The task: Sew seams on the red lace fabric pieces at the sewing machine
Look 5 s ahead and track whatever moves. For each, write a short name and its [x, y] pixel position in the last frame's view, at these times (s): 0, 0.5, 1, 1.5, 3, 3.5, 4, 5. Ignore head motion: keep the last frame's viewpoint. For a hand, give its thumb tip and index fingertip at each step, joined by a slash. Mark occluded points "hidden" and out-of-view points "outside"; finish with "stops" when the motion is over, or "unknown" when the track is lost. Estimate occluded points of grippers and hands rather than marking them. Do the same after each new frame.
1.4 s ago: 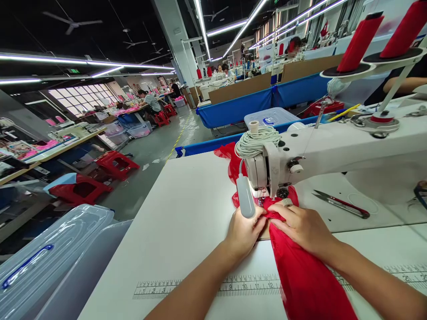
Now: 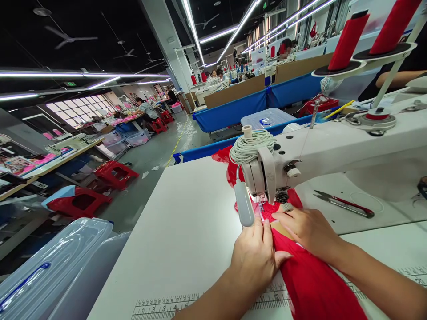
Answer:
red lace garment piece with white lining: [302, 267] [302, 268] [305, 270] [303, 271] [280, 233] [272, 216] [276, 224] [307, 292]
left hand: [294, 258]/[268, 221] [301, 259]/[272, 225] [292, 253]/[272, 225] [272, 238]/[271, 222] unknown
right hand: [286, 217]/[281, 224] [286, 216]/[272, 215] [285, 224]/[270, 225] [284, 222]/[267, 222] [283, 207]/[275, 204] [276, 201]/[269, 196] [279, 200]/[270, 195] [329, 263]/[338, 273]

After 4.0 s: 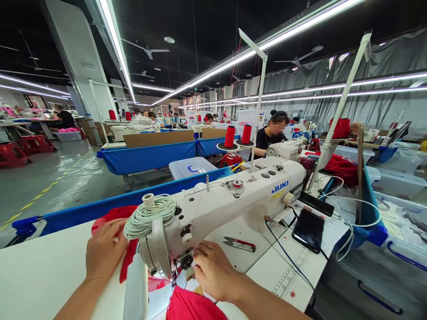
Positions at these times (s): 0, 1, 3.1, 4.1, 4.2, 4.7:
red lace garment piece with white lining: [190, 307] outside outside outside outside outside
right hand: [196, 267]/[186, 264] outside unknown

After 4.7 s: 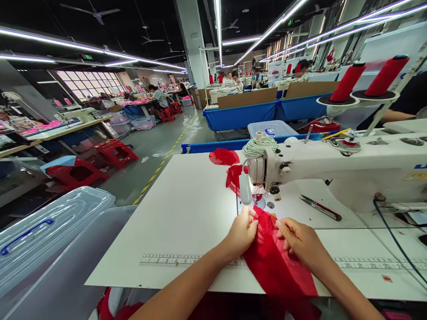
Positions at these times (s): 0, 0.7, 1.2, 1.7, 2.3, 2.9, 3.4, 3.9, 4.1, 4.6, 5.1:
red lace garment piece with white lining: [274, 256] [272, 260] [273, 257] [276, 254] [275, 249] [275, 248] [275, 247] [275, 247] [274, 247] [277, 251] [276, 251]
left hand: [258, 222]/[256, 222] [251, 221]/[257, 218] [247, 222]/[258, 219] unknown
right hand: [275, 223]/[278, 240] [277, 226]/[276, 231] [267, 219]/[257, 219] [271, 222]/[256, 219] [274, 219]/[259, 216] [274, 218]/[262, 217] [274, 217]/[261, 217] [273, 216]/[260, 216] [272, 215]/[261, 215] [268, 221]/[258, 212] [272, 223]/[259, 211]

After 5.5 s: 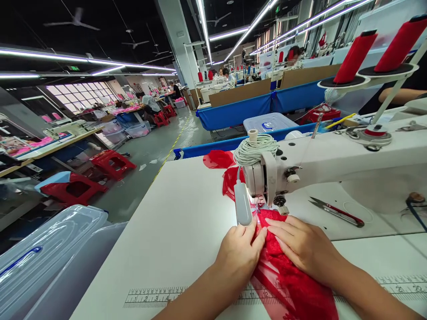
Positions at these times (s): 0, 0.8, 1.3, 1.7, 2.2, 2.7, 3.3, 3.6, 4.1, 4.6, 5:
red lace garment piece with white lining: [286, 273] [289, 270] [288, 266] [289, 264] [287, 263] [287, 258] [286, 259] [287, 259] [286, 254] [283, 250] [284, 254]
left hand: [256, 238]/[264, 228] [280, 261]/[263, 226] [282, 263]/[263, 248] [286, 269]/[267, 237] [287, 278]/[266, 231] [282, 258]/[264, 223] [276, 253]/[264, 237] [284, 270]/[266, 229] [280, 259]/[263, 223] [277, 249]/[263, 225] [265, 244]/[260, 243]
right hand: [282, 237]/[268, 230] [282, 231]/[267, 226] [283, 234]/[264, 224] [289, 234]/[272, 233] [290, 233]/[271, 231] [287, 226]/[268, 224] [287, 232]/[271, 235] [287, 231]/[273, 234] [282, 226]/[271, 229] [278, 223]/[268, 224] [283, 228]/[279, 240]

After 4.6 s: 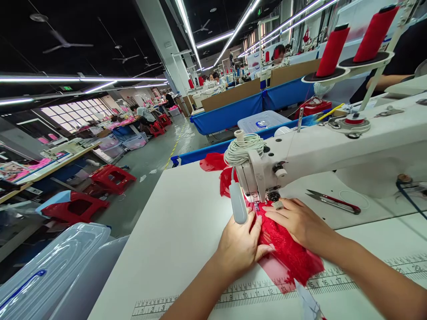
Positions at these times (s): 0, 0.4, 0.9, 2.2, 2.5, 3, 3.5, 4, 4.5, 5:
left hand: [277, 245]/[263, 222] [265, 241]/[261, 241] [273, 246]/[263, 225] [283, 258]/[262, 223] [279, 258]/[263, 225] [277, 254]/[262, 223] [282, 255]/[262, 225] [280, 254]/[264, 229] [282, 258]/[265, 225] [280, 257]/[264, 225]
right hand: [277, 219]/[267, 221] [281, 223]/[279, 235] [283, 223]/[279, 234] [282, 221]/[277, 231] [281, 221]/[277, 231] [281, 218]/[277, 229] [283, 219]/[266, 222] [279, 225]/[270, 230] [274, 219]/[280, 224] [276, 212]/[290, 214]

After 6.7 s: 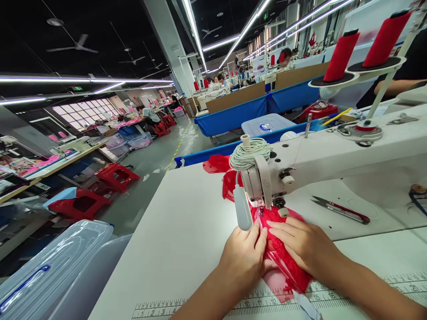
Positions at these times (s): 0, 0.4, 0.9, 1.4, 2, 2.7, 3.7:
red lace garment piece with white lining: [282, 251] [284, 252] [282, 250] [282, 249] [283, 249] [281, 246] [284, 233]
left hand: [288, 265]/[266, 230] [284, 262]/[266, 229] [282, 262]/[264, 226] [283, 260]/[266, 226] [284, 258]/[270, 236] [291, 267]/[269, 230] [259, 228]/[267, 224]
right hand: [289, 237]/[269, 231] [288, 236]/[269, 231] [287, 232]/[268, 226] [286, 229]/[267, 222] [289, 234]/[272, 234] [285, 230]/[271, 230] [278, 219]/[283, 236]

